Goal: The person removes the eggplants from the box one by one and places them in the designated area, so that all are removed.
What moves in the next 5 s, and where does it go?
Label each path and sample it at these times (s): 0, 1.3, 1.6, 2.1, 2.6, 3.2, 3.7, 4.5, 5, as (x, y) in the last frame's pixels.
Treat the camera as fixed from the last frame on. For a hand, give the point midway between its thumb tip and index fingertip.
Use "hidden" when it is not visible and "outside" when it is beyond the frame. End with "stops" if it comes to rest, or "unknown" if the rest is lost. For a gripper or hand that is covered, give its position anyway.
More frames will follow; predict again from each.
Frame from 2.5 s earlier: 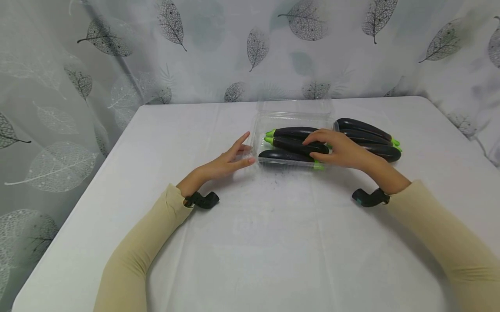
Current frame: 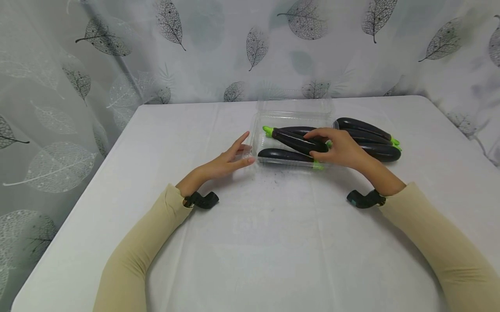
dark purple eggplant: (296, 142) (298, 140) (299, 140) (304, 137) (314, 133) (324, 135) (332, 135) (346, 138) (355, 138)
right hand: (311, 146) (313, 144) (314, 145) (320, 143) (329, 141) (339, 143) (348, 144) (361, 147) (371, 147)

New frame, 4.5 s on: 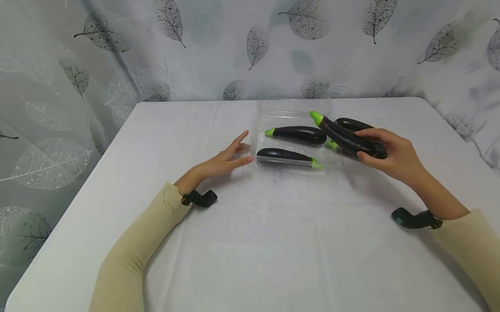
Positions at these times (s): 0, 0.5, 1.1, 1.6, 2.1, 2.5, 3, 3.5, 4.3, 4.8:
dark purple eggplant: (346, 138) (355, 138) (365, 141) (369, 145) (375, 148) (378, 149) (378, 156) (380, 157) (373, 163) (371, 164)
right hand: (361, 147) (371, 147) (382, 149) (385, 154) (392, 156) (393, 158) (394, 162) (397, 163) (392, 168) (391, 170)

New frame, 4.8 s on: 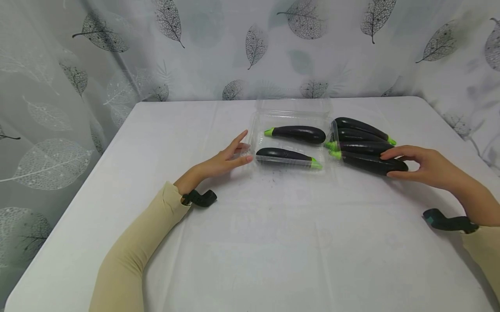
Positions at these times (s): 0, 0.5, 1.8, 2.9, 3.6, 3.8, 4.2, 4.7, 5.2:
dark purple eggplant: (370, 163) (370, 163) (391, 166) stops
right hand: (389, 169) (391, 165) (389, 157) (373, 155) (355, 152) (352, 152) (345, 151) (332, 152) (317, 154)

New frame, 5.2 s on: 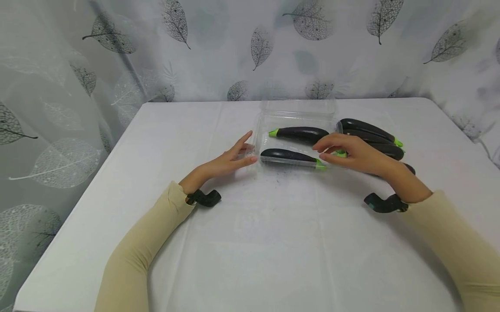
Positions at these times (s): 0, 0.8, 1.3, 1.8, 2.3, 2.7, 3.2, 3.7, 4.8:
dark purple eggplant: (291, 157) (291, 157) (291, 157) (291, 157) (292, 156) (292, 155) (293, 154) (293, 153) (293, 146)
right hand: (321, 155) (305, 155) (302, 156) (301, 158) (301, 157) (301, 157) (302, 155) (302, 154) (306, 150)

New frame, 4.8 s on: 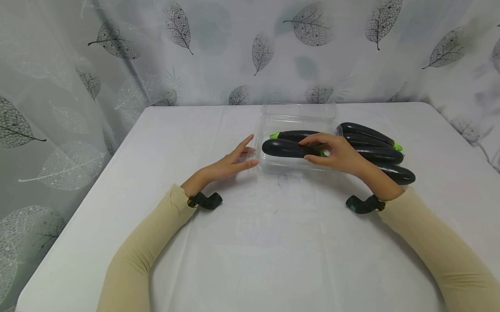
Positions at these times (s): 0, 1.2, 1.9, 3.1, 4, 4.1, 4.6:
dark purple eggplant: (294, 149) (301, 146) (305, 144) (321, 137) (340, 140) (342, 140) (351, 144)
right hand: (306, 153) (315, 151) (319, 150) (339, 145) (357, 147) (360, 148) (368, 151)

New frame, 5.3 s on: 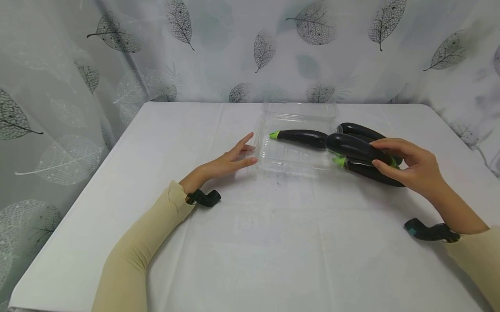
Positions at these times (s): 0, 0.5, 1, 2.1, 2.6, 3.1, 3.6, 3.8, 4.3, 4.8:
dark purple eggplant: (362, 149) (367, 151) (373, 155) (384, 161) (385, 162) (387, 164) (387, 166) (387, 167) (386, 171) (385, 173)
right hand: (377, 156) (384, 158) (391, 161) (403, 165) (403, 167) (405, 169) (404, 171) (405, 173) (401, 176) (400, 179)

